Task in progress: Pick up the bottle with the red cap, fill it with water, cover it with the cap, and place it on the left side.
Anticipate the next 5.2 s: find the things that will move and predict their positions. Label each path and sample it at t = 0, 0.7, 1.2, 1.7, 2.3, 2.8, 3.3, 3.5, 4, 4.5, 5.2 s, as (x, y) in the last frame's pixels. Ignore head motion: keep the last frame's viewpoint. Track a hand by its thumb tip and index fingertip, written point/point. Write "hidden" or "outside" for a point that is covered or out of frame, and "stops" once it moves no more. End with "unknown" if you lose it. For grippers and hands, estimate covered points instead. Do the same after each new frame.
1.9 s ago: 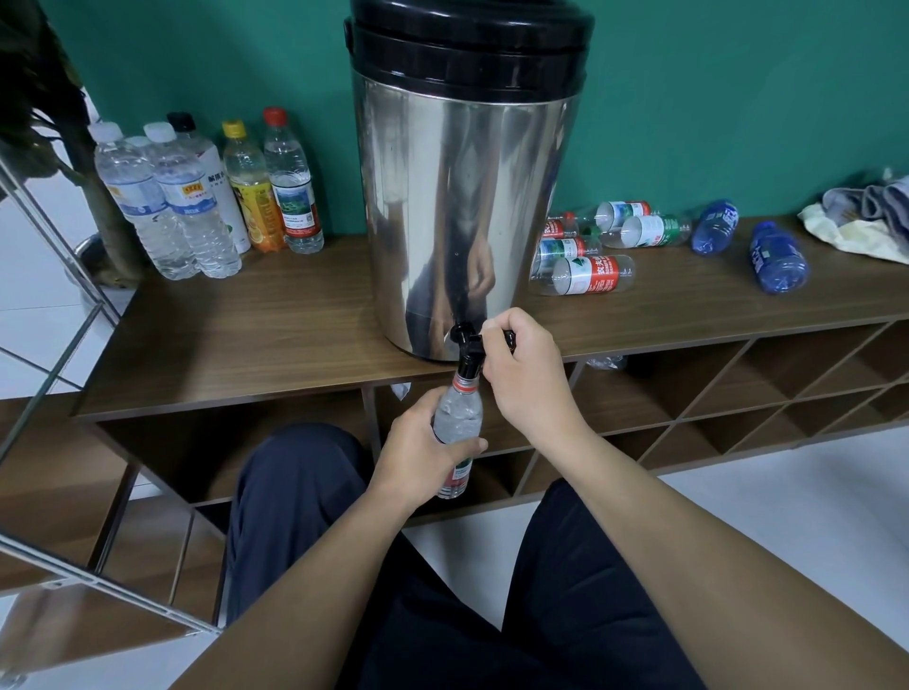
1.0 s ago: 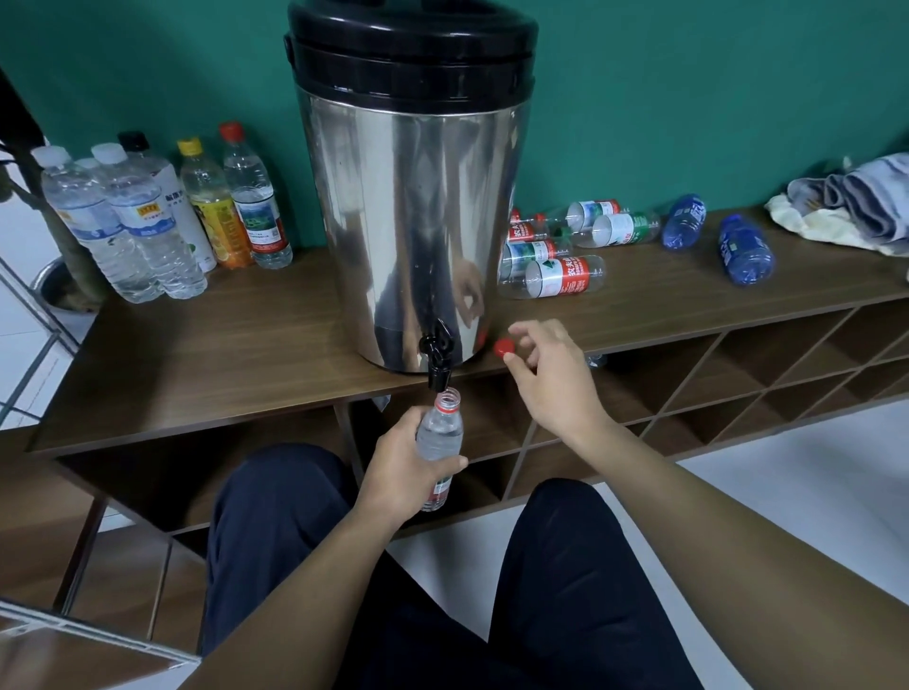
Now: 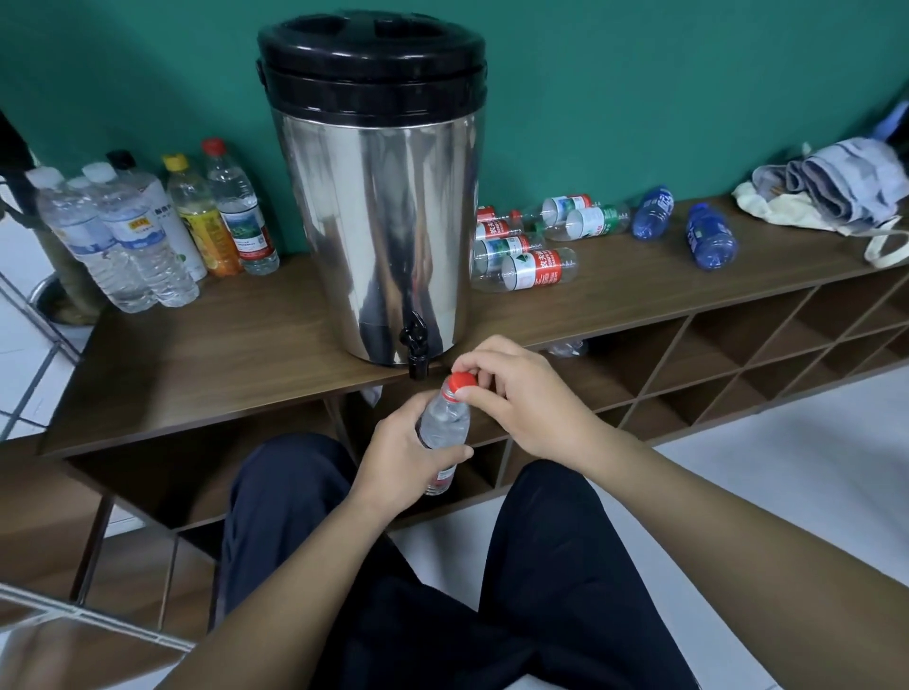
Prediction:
clear bottle with red and white label: (442, 435) (382, 427) (264, 378) (193, 339) (170, 305) stops
red bottle cap: (460, 383) (366, 347) (225, 281) (128, 254) (109, 222) stops
clear bottle with red and white label: (533, 269) (533, 269) (533, 269) (533, 269) (533, 269) (533, 269) (533, 269) (533, 269) (533, 269) (564, 278) (566, 287)
left hand: (472, 452)/(456, 399) (412, 437)/(386, 368) (289, 373)/(253, 314) (205, 323)/(170, 282) (185, 292)/(142, 262) (156, 288)/(76, 273) (428, 276)/(428, 267) (546, 284)/(539, 254) (542, 271)/(520, 237) (534, 301)/(531, 259) (579, 293)/(547, 223)
right hand: (461, 391)/(456, 378) (351, 380)/(362, 335) (199, 296)/(232, 289) (123, 258)/(121, 258) (97, 227)/(111, 227) (128, 245)/(131, 219) (478, 256)/(455, 231) (582, 283)/(569, 261) (578, 272)/(599, 245) (582, 278)/(604, 253) (587, 294)/(566, 316)

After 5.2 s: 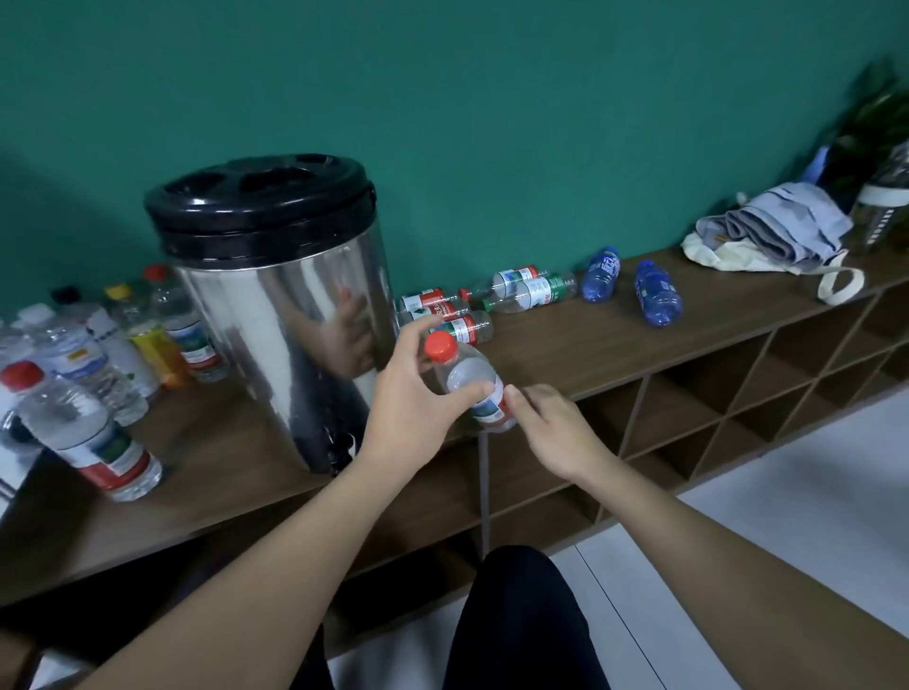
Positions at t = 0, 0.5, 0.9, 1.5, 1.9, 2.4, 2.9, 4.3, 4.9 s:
clear bottle with red and white label: (473, 386) (417, 433) (367, 455) (345, 532) (368, 543) (388, 557) (374, 556) (352, 538) (351, 539)
red bottle cap: (440, 346) (386, 346) (385, 330) (375, 386) (401, 430) (420, 424) (432, 423) hidden hidden
left hand: (489, 388)/(448, 323) (433, 390)/(411, 340) (420, 425)/(374, 384) (394, 502)/(397, 472) (425, 521)/(403, 485) (421, 554)/(399, 511) (397, 566)/(375, 520) (369, 547)/(354, 505) (380, 535)/(355, 506)
right hand: (510, 381)/(502, 400) (392, 347)/(400, 337) (357, 325)/(388, 357) (368, 382)/(369, 394) (369, 410)/(428, 438) (408, 431)/(419, 424) (422, 433)/(429, 415) (370, 432)/(348, 450) (348, 433)/(342, 454)

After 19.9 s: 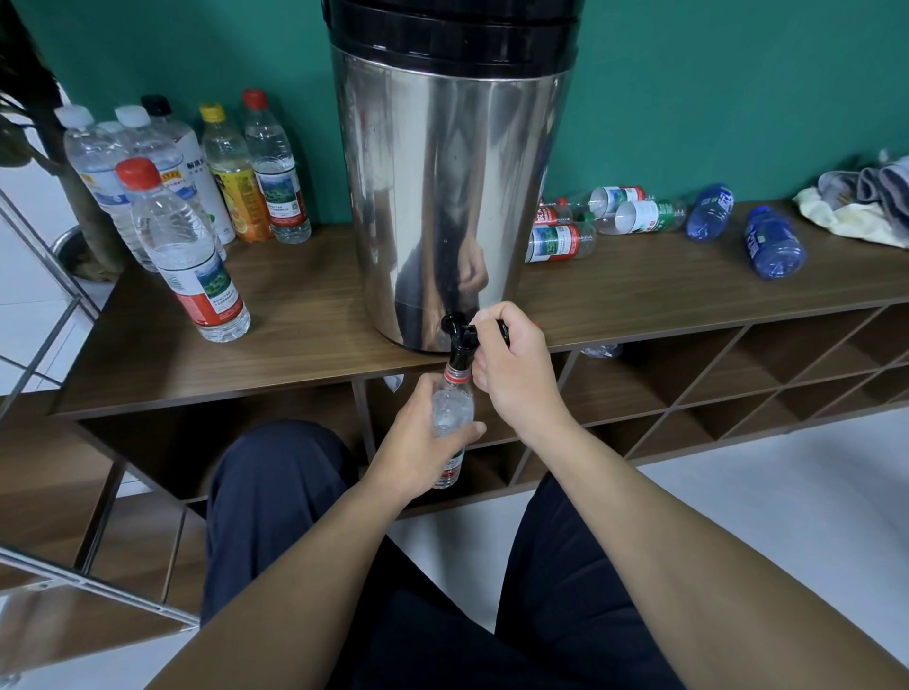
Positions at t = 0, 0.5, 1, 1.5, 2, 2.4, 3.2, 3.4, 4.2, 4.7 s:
clear bottle with red and white label: (450, 425) (450, 425) (452, 425) (452, 426) (453, 426) (453, 425) (453, 426) (453, 425) (479, 427) (489, 419)
black dispenser tap lever: (487, 333) (487, 333) (487, 333) (488, 333) (487, 332) (487, 333) (478, 320) (460, 315) stops
left hand: (485, 424)/(460, 386) (484, 425)/(459, 386) (485, 424)/(461, 385) (485, 424)/(461, 387) (486, 424)/(462, 385) (485, 424)/(462, 386) (486, 423)/(463, 387) (487, 422)/(463, 384) (511, 433)/(486, 400) (520, 426)/(495, 393)
right hand: (479, 318)/(474, 336) (479, 317)/(473, 336) (479, 317)/(474, 337) (479, 316)/(475, 335) (478, 317)/(473, 335) (479, 318)/(473, 335) (477, 309)/(471, 318) (456, 310)/(458, 305) (528, 342)/(536, 311) (524, 333)/(522, 323)

